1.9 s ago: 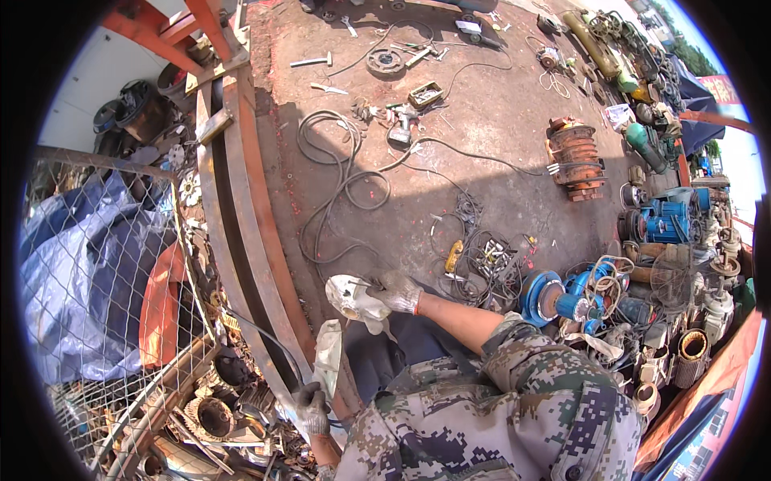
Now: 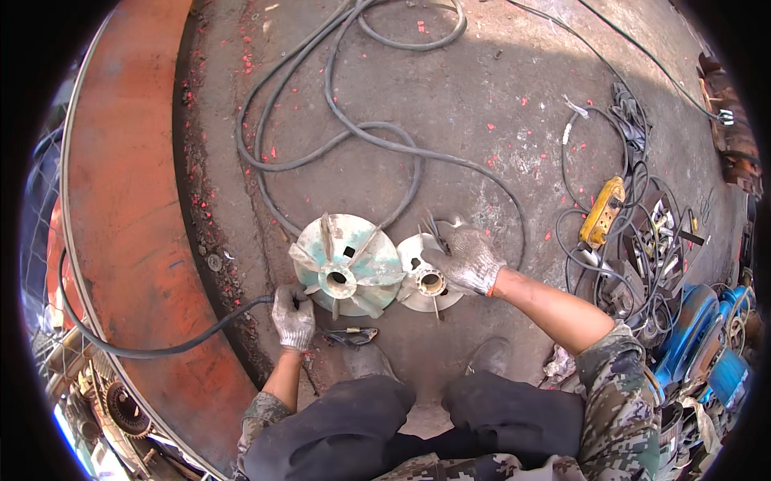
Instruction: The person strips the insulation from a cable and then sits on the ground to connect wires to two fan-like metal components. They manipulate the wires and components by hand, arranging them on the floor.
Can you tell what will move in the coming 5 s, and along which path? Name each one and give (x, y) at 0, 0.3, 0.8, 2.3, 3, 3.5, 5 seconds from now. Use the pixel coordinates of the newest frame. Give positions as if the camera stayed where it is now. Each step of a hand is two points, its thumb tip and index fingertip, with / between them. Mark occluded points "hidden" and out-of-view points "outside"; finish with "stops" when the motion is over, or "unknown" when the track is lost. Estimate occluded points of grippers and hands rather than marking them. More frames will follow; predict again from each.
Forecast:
long gray power cable: (361, 132) (365, 128) (345, 141) (310, 47) (388, 69) (430, 78) (393, 110)
dark cable with alligator clip leads: (199, 340) (195, 365) (191, 418) stops
left hand: (301, 297)/(298, 298) (299, 314)/(291, 314) (333, 290)/(324, 277) (289, 83)/(269, 85) (384, 66)/(385, 59) (429, 81)/(426, 50) (358, 168)/(364, 124)
right hand: (427, 258)/(433, 230) (472, 201)/(477, 175) (481, 232)/(472, 222) (499, 168)/(502, 154) (494, 168)/(496, 153) (495, 168)/(498, 152) (403, 264)/(397, 259)

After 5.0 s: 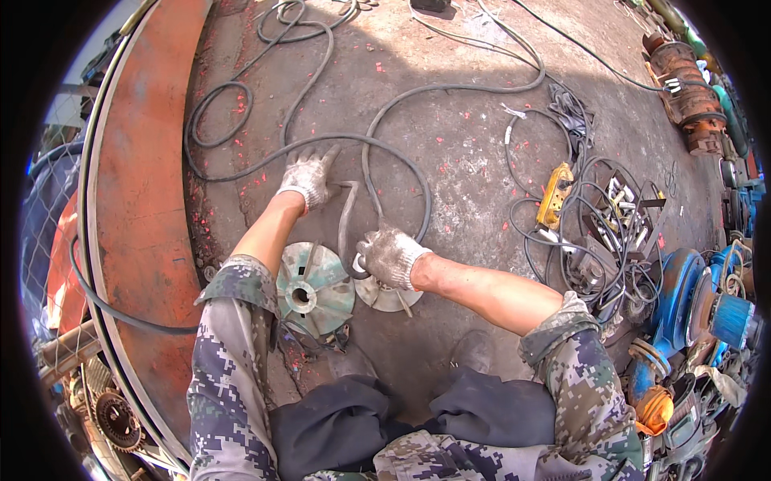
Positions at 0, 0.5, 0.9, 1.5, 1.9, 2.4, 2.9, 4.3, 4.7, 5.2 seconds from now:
pale green fan impeller: (311, 290) (311, 290) (311, 290) (311, 290) (301, 278) (312, 280) (310, 281) (374, 291) stops
white fan impeller: (390, 286) (390, 286) (390, 286) (382, 244) (457, 286) stops
long gray power cable: (361, 138) (334, 143) (334, 141) (337, 147) (323, 139) (319, 146) (317, 148) (347, 142) (343, 144) (343, 150)
dark cable with alligator clip leads: (163, 328) (163, 328) (163, 328) (163, 328) (163, 328) (163, 328) (163, 328) (256, 338) (263, 362) (258, 370)
left hand: (335, 189)/(338, 152) (234, 221)/(233, 203) (329, 256)/(339, 228) (348, 193)/(338, 161) (359, 287)/(369, 253) (318, 298)/(301, 267) (297, 318)/(312, 297) (366, 288)/(362, 275) stops
right hand: (377, 266)/(372, 263) (423, 231)/(408, 216) (434, 233)/(420, 223) (427, 265)/(416, 253) (438, 246)/(424, 239) (432, 259)/(429, 247) (429, 269)/(430, 250) (417, 273)/(416, 260) (407, 260)/(416, 254) (407, 272)/(414, 264)

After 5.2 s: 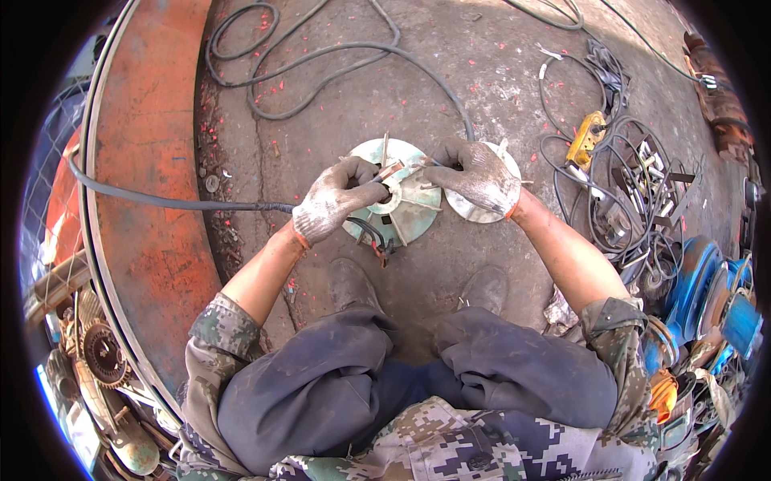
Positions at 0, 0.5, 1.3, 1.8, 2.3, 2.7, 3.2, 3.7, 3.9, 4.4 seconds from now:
dark cable with alligator clip leads: (223, 206) (229, 202) (238, 193) (224, 203) (223, 203) (220, 200) (226, 201) (230, 196) (226, 195) (224, 202)
left hand: (378, 192)/(375, 185) (381, 197)/(379, 168) (382, 193)/(382, 159) (366, 163)/(359, 140) (362, 225)/(374, 193) (365, 231)/(390, 223) (376, 215)/(373, 199) (361, 216)/(375, 186) (351, 196)/(355, 186) (344, 229)/(360, 210)
right hand: (428, 177)/(436, 174) (422, 181)/(432, 171) (421, 181)/(427, 171) (433, 181)/(423, 171) (426, 178)/(416, 161) (425, 180)/(420, 170) (425, 181)/(421, 173) (429, 181)/(422, 174) (430, 176)/(424, 171) (429, 178)/(425, 168)

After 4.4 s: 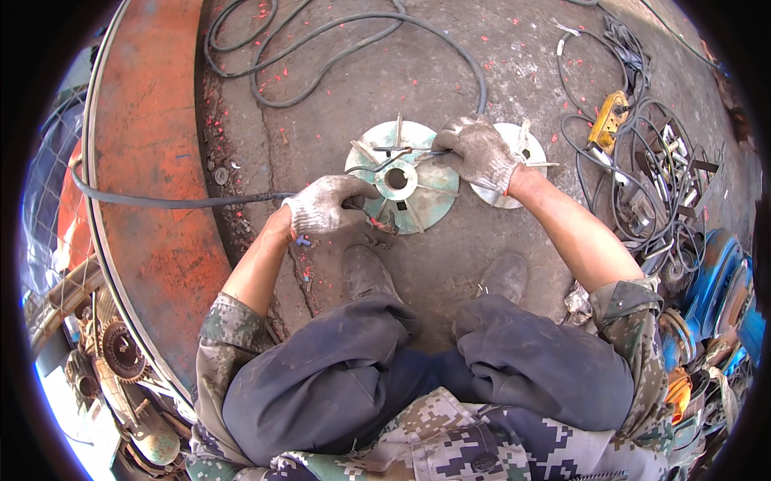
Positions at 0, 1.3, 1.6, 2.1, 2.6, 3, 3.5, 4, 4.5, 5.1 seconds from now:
left hand: (357, 216)/(373, 195) (376, 183)/(383, 160) (391, 175)/(392, 164) (390, 175)/(390, 160) (396, 179)/(395, 158) (398, 182)/(395, 160) (375, 231)/(398, 213) (391, 198)/(396, 176) (386, 219)/(409, 213) (386, 216)/(420, 176)
right hand: (445, 161)/(441, 150) (436, 163)/(425, 130) (440, 163)/(428, 133) (438, 160)/(428, 132) (440, 156)/(428, 131) (441, 157)/(428, 131) (437, 160)/(433, 148) (434, 162)/(430, 154) stops

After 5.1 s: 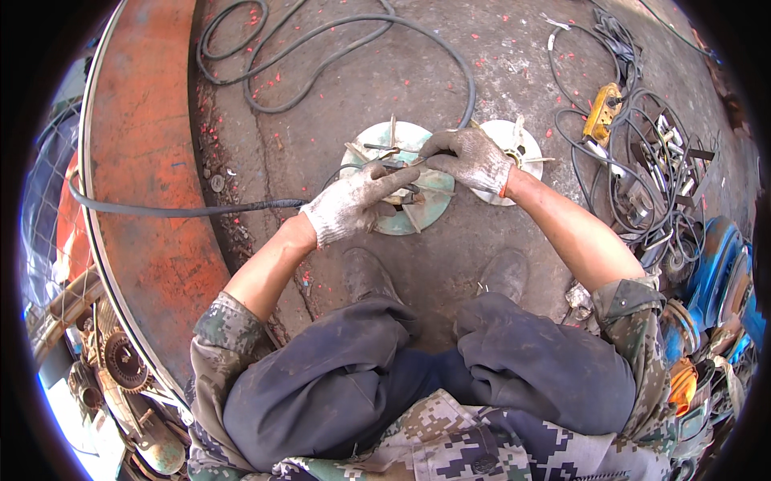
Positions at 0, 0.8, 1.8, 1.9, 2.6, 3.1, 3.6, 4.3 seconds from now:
left hand: (382, 217)/(415, 176) (378, 171)/(372, 150) (378, 166)/(369, 148) (378, 165)/(369, 147) (381, 169)/(377, 152) (386, 174)/(385, 155) (389, 180)/(389, 151) (403, 233)/(407, 214)
right hand: (430, 163)/(426, 156) (429, 159)/(428, 150) (414, 168)/(410, 150) (416, 160)/(414, 147) (421, 163)/(403, 119) (421, 167)/(394, 125) (423, 176)/(403, 138) (440, 211)/(425, 199)

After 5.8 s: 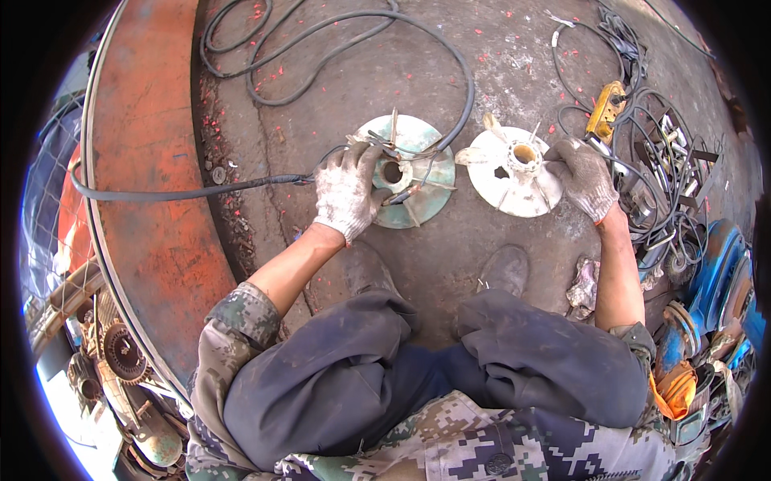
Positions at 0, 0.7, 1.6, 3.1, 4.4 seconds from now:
white fan impeller: (514, 171) (483, 194) (478, 215) (423, 202) (419, 203)
dark cable with alligator clip leads: (227, 188) (227, 187) (229, 202) stops
left hand: (381, 191)/(378, 149) (384, 189)/(389, 175) (396, 178)/(389, 175) (407, 229)/(407, 205) (374, 165)/(381, 143)
right hand: (552, 167)/(554, 159) (516, 194)/(518, 183) (513, 210)/(515, 199) (460, 215)/(454, 207) (464, 214)/(455, 207)

